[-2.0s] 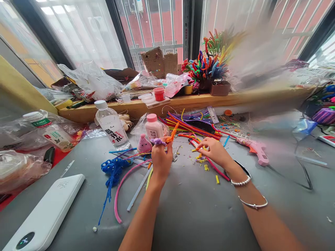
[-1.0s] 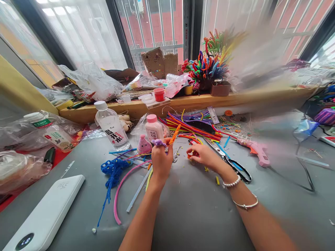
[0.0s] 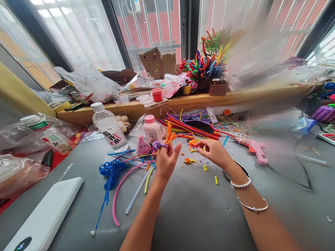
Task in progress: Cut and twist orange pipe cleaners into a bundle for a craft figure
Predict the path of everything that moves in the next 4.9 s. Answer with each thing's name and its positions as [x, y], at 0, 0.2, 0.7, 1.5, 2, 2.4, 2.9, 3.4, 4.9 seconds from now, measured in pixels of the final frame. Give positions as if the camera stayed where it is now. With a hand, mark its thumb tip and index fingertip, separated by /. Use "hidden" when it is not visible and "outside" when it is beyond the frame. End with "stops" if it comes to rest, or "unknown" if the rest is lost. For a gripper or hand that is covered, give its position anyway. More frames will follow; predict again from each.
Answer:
bundle of orange pipe cleaners: [169, 137] [171, 140] [165, 141] [177, 142] [177, 142] [186, 141] [189, 143] [181, 143] [185, 142]
small twisted orange pipe cleaner piece: [193, 143] [186, 144] [180, 144] [187, 152] [187, 146] stops
left hand: [179, 145]/[173, 152] [186, 148]/[177, 152] [180, 147]/[171, 151] [185, 153]/[178, 155] [174, 147]/[171, 146] [181, 147]/[181, 146] [192, 151]/[189, 152] [183, 149]/[180, 150] [185, 149]/[184, 150]
right hand: [198, 149]/[195, 149] [194, 151]/[191, 150] [194, 149]/[193, 151] [190, 149]/[190, 150] [197, 154]/[194, 149] [188, 149]/[186, 149] [192, 145]/[191, 149] [196, 149]/[196, 152] [189, 149]/[191, 155]

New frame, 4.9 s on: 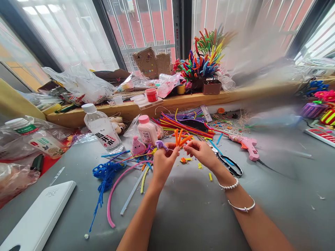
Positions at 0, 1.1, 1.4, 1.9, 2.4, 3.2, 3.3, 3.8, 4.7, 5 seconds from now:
bundle of orange pipe cleaners: [179, 142] [175, 140] [176, 140] [177, 140] [187, 147] [188, 154] [184, 146] [185, 144] [182, 149] [183, 149]
left hand: [180, 148]/[179, 149] [172, 147]/[172, 146] [173, 147]/[173, 147] [174, 147]/[173, 146] [187, 154]/[185, 155] [185, 157]/[183, 158] [181, 152]/[180, 154] [186, 149]/[188, 151] [187, 151]/[183, 156] [187, 152]/[187, 155]
right hand: [183, 148]/[186, 153] [209, 175]/[206, 168] [200, 164]/[193, 163] [194, 156]/[191, 156] [191, 144]/[191, 139] [198, 138]/[198, 141] [197, 141]/[195, 144] [192, 143]/[190, 144] [187, 147]/[190, 151] [187, 147]/[189, 151]

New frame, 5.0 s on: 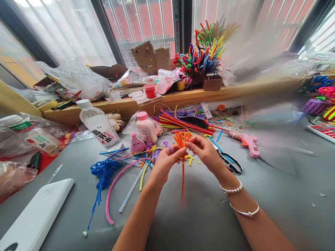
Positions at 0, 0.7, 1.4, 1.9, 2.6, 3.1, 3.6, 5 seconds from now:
bundle of orange pipe cleaners: [183, 146] [178, 144] [173, 144] [176, 146] [170, 146] [179, 152] [182, 152] [187, 146]
left hand: [187, 149]/[186, 152] [179, 144]/[179, 145] [176, 145]/[175, 148] [178, 144]/[177, 148] [174, 143]/[172, 146] [182, 148]/[183, 149] [181, 148]/[179, 145] [181, 150]/[174, 147]
right hand: [186, 144]/[188, 148] [188, 145]/[191, 148] [181, 156]/[178, 156] [177, 156]/[176, 158] [187, 146]/[186, 151] [180, 155]/[181, 155] [179, 155]/[178, 158] [187, 142]/[187, 146]

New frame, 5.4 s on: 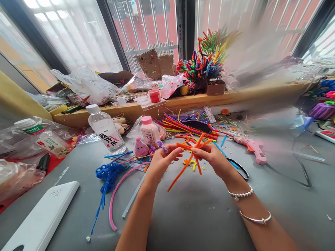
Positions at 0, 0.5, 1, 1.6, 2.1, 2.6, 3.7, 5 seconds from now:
bundle of orange pipe cleaners: [193, 152] [191, 151] [190, 156] [188, 163] [185, 162] [185, 162] [189, 160] [191, 157]
left hand: [181, 150]/[180, 149] [192, 160]/[188, 155] [185, 156]/[185, 155] [185, 151]/[182, 146] [186, 153]/[182, 144] [184, 154]/[182, 148] [193, 159]/[177, 140] [192, 157]/[186, 147]
right hand: [192, 150]/[192, 154] [190, 147]/[190, 151] [189, 154]/[187, 158] [185, 166]/[187, 170] [184, 164]/[186, 170] [182, 164]/[183, 168] [191, 148]/[192, 153] [194, 146]/[194, 147]

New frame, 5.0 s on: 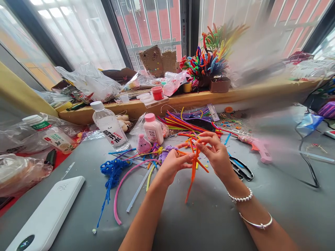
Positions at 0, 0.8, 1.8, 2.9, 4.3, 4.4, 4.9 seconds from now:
bundle of orange pipe cleaners: [195, 155] [182, 147] [185, 147] [189, 152] stops
left hand: [196, 155]/[190, 145] [179, 145]/[171, 142] [184, 145]/[175, 140] [199, 156]/[188, 143] [187, 147]/[181, 143] [186, 146]/[182, 142] [187, 147]/[180, 139]
right hand: [198, 144]/[197, 144] [195, 149]/[196, 152] [191, 148]/[190, 149] [196, 144]/[196, 147] [187, 152]/[187, 154] [187, 152]/[186, 155] [186, 155]/[184, 156]

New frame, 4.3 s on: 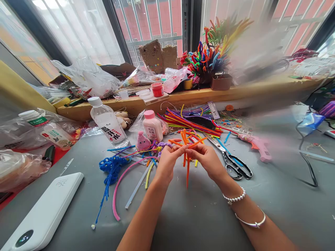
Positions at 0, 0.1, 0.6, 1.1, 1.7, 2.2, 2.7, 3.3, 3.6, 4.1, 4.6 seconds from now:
bundle of orange pipe cleaners: [186, 148] [186, 148] [187, 149] [188, 149] [193, 143] [193, 144] [187, 154] [183, 162] [182, 166] [188, 152] [190, 146]
left hand: [187, 145]/[180, 140] [186, 144]/[182, 140] [186, 144]/[179, 137] [184, 143]/[178, 137] [188, 145]/[178, 138] [183, 143]/[174, 136] [175, 140]/[167, 132] [181, 147]/[174, 135] [181, 148]/[175, 137] [177, 140]/[171, 133] [190, 152]/[182, 140]
right hand: [186, 150]/[186, 152] [186, 150]/[186, 152] [186, 153]/[183, 154] [189, 148]/[188, 150] [195, 143]/[194, 144] [195, 143]/[195, 145] [186, 154]/[187, 158] [182, 163]/[182, 166] [181, 168]/[183, 173] [187, 152]/[186, 155] [191, 146]/[189, 148]

